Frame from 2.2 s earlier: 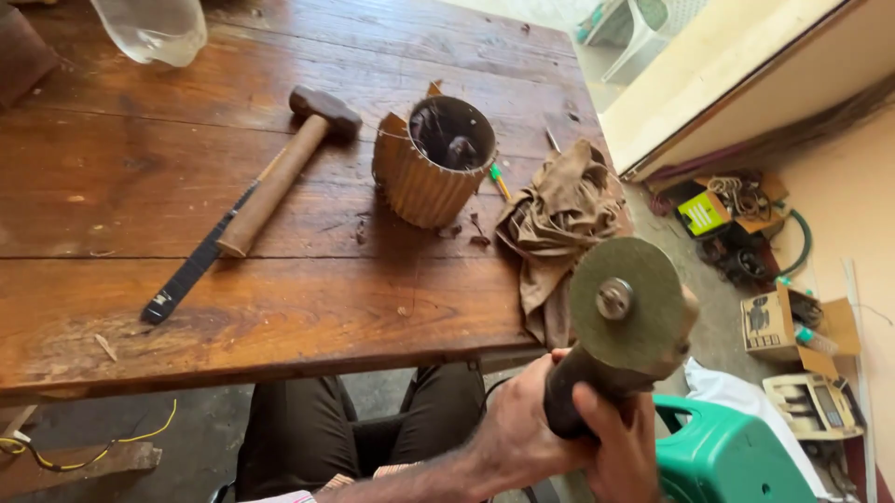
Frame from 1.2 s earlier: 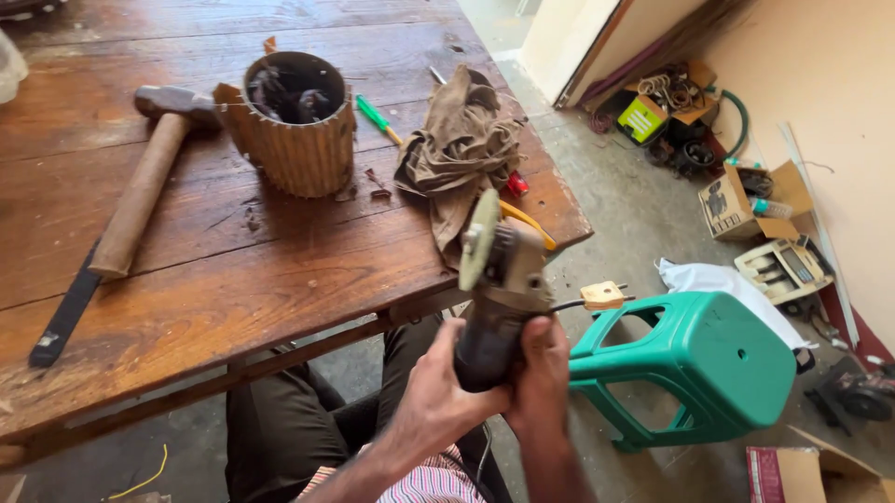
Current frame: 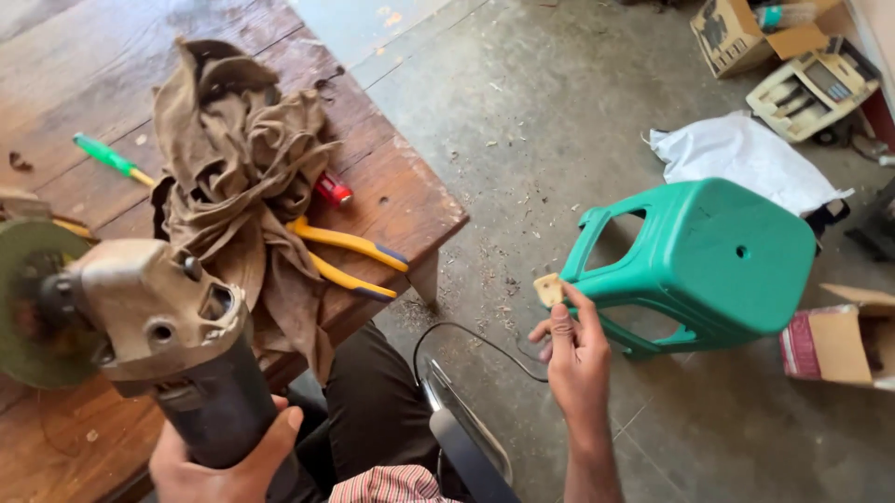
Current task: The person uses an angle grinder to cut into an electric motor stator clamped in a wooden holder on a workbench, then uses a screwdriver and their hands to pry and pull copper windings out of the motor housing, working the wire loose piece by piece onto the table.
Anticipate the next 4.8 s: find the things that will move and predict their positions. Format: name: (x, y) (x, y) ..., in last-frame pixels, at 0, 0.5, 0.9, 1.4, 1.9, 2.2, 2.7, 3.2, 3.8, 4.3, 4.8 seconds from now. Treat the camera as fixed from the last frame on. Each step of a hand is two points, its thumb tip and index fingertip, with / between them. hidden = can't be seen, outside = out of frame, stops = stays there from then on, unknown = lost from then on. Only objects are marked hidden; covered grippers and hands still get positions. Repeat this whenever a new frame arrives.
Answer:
angle grinder with green disc: (175, 356) (180, 251) (234, 239) (190, 223) (116, 166) (50, 120) (50, 114) (86, 134) (140, 115) (18, 116) outside
cream power plug on black cord: (550, 289) (501, 252) (488, 181) (450, 171) (426, 181) (417, 178) (414, 173) (426, 95) hidden hidden hidden
left hand: (291, 412)/(251, 383) (280, 336)/(242, 311) (288, 299)/(252, 261) (265, 286)/(224, 268) (232, 260)/(191, 249) (196, 239)/(155, 227) (182, 222)/(146, 216) (200, 238)/(167, 228) (229, 268)/(159, 223) (51, 330)/(93, 266) outside
right hand: (557, 307)/(555, 285) (504, 261)/(515, 247) (495, 197)/(501, 186) (447, 181)/(451, 174) (420, 179)/(416, 177) (409, 169)/(402, 173) (401, 157)/(393, 162) (459, 75)/(459, 50) outside/(44, 176) outside outside/(21, 177)

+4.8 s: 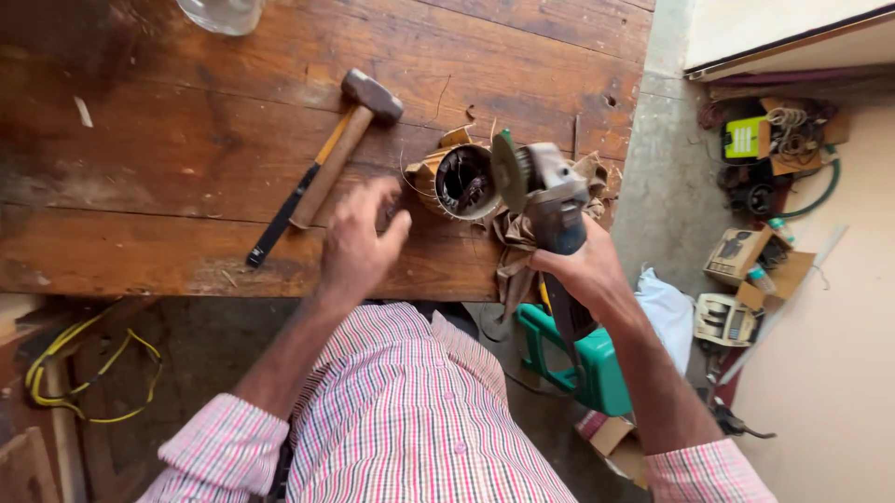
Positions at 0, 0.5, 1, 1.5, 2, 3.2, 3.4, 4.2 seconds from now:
angle grinder with green disc: (555, 224) (544, 217) (544, 216) (542, 212) stops
left hand: (402, 219)/(390, 191) (429, 180)/(423, 156) (419, 172)/(420, 160) (417, 166)/(420, 164) (412, 157)/(421, 158) (410, 152)/(423, 155) (409, 151)/(423, 154) (415, 158)/(420, 152)
right hand: (533, 256)/(546, 228) (531, 257)/(541, 228) (533, 255)/(545, 222) (531, 253)/(539, 220) (531, 250)/(542, 216) (532, 247)/(540, 212) (532, 248)/(543, 211) (530, 247)/(543, 204)

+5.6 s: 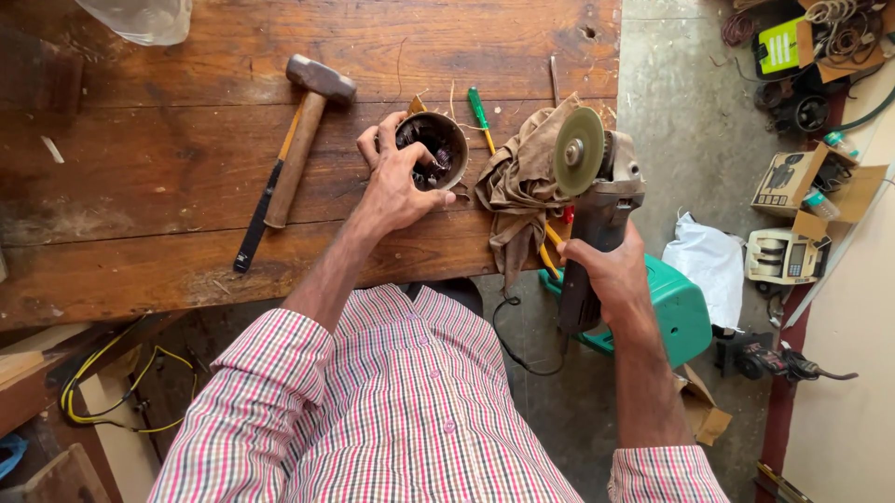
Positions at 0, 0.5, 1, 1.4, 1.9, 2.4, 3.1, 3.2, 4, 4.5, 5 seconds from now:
left hand: (459, 201)/(433, 169) (460, 206)/(420, 154) (457, 204)/(434, 176) (454, 207)/(437, 171) (454, 210)/(436, 181) (410, 142)/(440, 115) (446, 143)/(471, 130) (452, 145)/(451, 128) (439, 156)/(446, 148) (453, 156)/(438, 151) (462, 199)/(441, 169)

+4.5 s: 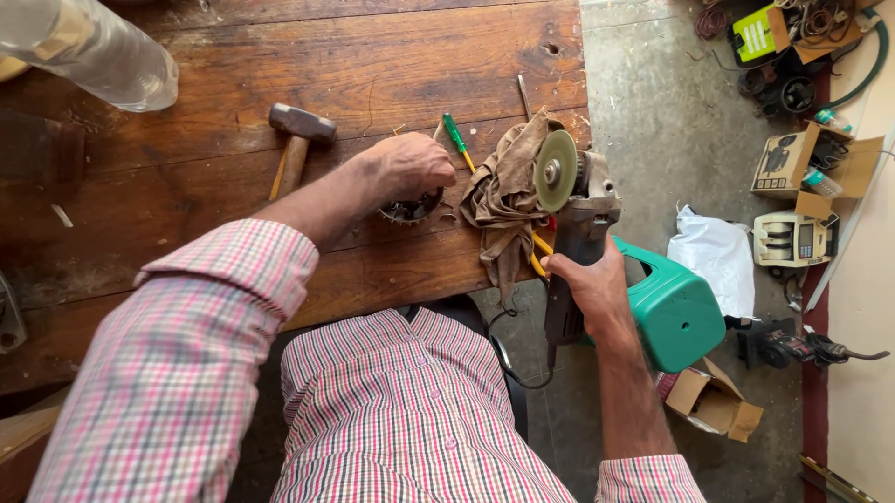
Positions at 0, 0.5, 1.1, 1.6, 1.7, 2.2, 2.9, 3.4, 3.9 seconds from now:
angle grinder with green disc: (580, 233) (581, 236) (579, 230) (562, 227) (561, 226) (566, 228) (559, 225) (530, 206) (495, 191)
left hand: (434, 180)/(419, 178) (445, 220)/(423, 194) (453, 219)/(417, 191) (435, 234)/(431, 206) (430, 236)/(429, 207) (424, 234)/(421, 209) (421, 214)/(418, 193) (413, 236)/(383, 191) (357, 252)/(338, 233)
right hand: (548, 258)/(566, 229) (550, 257)/(570, 232) (544, 258)/(561, 233) (530, 254)/(547, 228) (528, 254)/(545, 228) (532, 255)/(550, 229) (528, 253)/(544, 226) (514, 251)/(524, 221) (490, 236)/(499, 202)

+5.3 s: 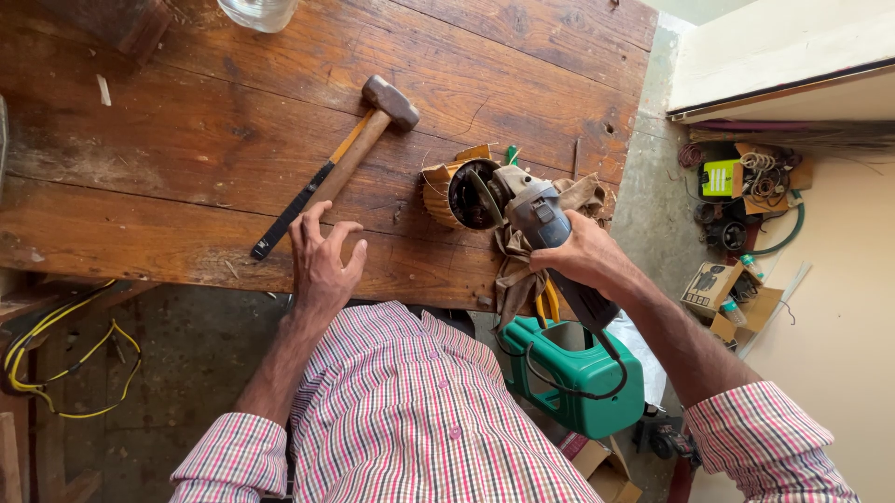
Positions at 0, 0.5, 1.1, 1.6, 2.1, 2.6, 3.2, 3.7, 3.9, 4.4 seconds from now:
angle grinder with green disc: (541, 221) (556, 225) (624, 312) (599, 284) (548, 265) (571, 270) (597, 260) (66, 187) (128, 139) (161, 103)
cream power plug on black cord: hidden hidden hidden hidden (608, 274) (692, 322) (539, 270) (287, 186) (73, 114) (73, 114)
left hand: (368, 243)/(357, 226) (367, 244)/(358, 226) (584, 377)/(570, 331) (581, 350)/(574, 321) (541, 332)/(530, 310) (554, 340)/(557, 304) (568, 366)/(543, 288) (191, 367)/(66, 306) (149, 241)/(73, 196) (168, 163)/(116, 100)
right hand: (537, 265)/(553, 229) (541, 264)/(553, 228) (594, 322)/(585, 304) (627, 316)/(629, 283) (612, 254)/(614, 247) (677, 321)/(671, 309) (637, 272)/(620, 256) (600, 252)/(583, 239) (601, 250)/(587, 237) (549, 248)/(542, 236)

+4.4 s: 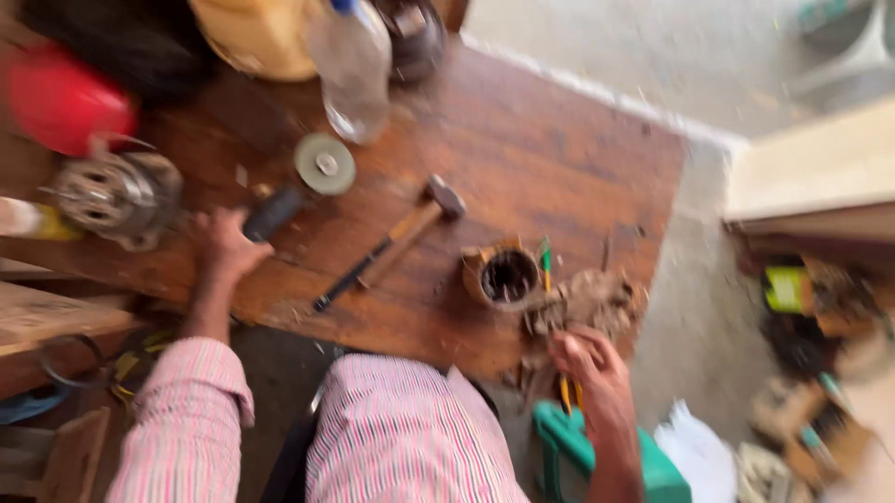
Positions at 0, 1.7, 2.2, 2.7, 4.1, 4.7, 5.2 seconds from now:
angle grinder with green disc: (288, 201) hidden hidden hidden (310, 236) stops

